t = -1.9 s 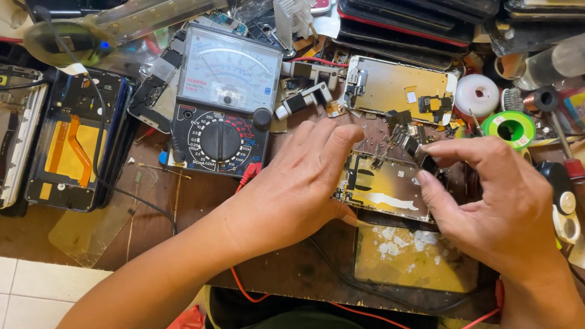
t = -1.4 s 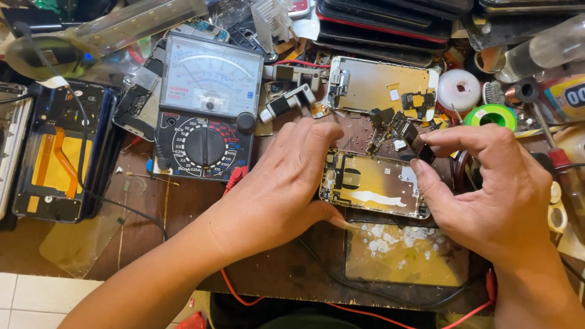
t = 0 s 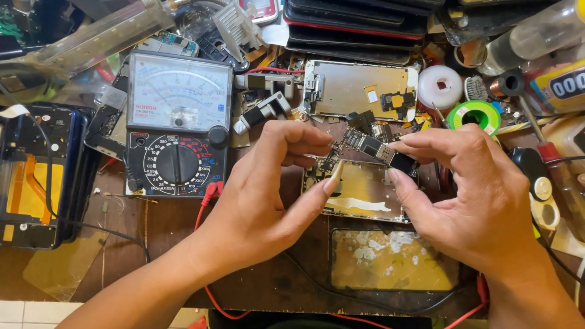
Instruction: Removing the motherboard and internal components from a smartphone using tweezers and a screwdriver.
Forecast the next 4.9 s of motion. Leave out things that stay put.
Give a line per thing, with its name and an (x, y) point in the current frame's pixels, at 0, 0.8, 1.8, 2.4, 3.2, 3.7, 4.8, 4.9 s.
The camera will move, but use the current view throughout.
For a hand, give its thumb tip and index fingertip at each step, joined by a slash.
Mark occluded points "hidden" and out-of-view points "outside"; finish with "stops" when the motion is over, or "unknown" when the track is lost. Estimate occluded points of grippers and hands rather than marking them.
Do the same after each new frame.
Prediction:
smartphone motherboard: (378, 150) (394, 137) (372, 140) (381, 135) (407, 113) (394, 123) (455, 130) (462, 130)
gold smartphone rear housing: (360, 190) (360, 190) (354, 191) (355, 173) (361, 175) (361, 182) (360, 186) (361, 188)
left hand: (333, 185)/(320, 143) (261, 148)/(272, 127) (266, 151)/(274, 129) (292, 160)/(290, 137) (325, 209)/(324, 154) (328, 210)/(328, 164) (281, 132)/(318, 115) (282, 131)/(317, 117)
right hand: (394, 172)/(413, 140) (407, 169)/(376, 169) (358, 229)/(362, 158) (362, 217)/(369, 158) (378, 209)/(391, 127) (371, 217)/(380, 144) (456, 287)/(434, 143) (453, 285)/(443, 138)

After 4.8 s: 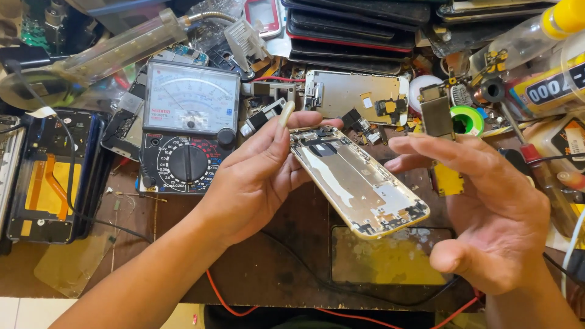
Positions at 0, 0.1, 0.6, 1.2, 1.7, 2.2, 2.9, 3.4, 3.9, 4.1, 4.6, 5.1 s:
smartphone motherboard: (440, 126) (446, 126) (419, 121) (432, 102) (446, 99) (432, 96) (417, 36) (409, 39) (430, 40) (391, 122) (374, 169) (377, 169)
gold smartphone rear housing: (358, 181) (360, 182) (350, 171) (371, 157) (378, 153) (377, 145) (376, 95) (367, 96) stops
left hand: (286, 132)/(320, 118) (287, 131)/(319, 119) (319, 167)/(315, 128) (338, 195)/(321, 126) (330, 179)/(319, 126) (334, 184)/(321, 125) (327, 172)/(309, 131) (330, 171)/(310, 131) (332, 170)/(314, 137) (322, 149)/(325, 137) (335, 177)/(338, 156) (327, 166)/(330, 155)
right hand: (445, 262)/(423, 140) (443, 262)/(431, 136) (413, 249)/(396, 132) (374, 200)/(408, 112) (374, 192)/(422, 109) (383, 181)/(411, 108) (389, 129)/(397, 52) (382, 128)/(391, 52) (384, 130)/(410, 52) (405, 152)/(381, 137) (392, 197)/(395, 197) (372, 198)/(408, 146)

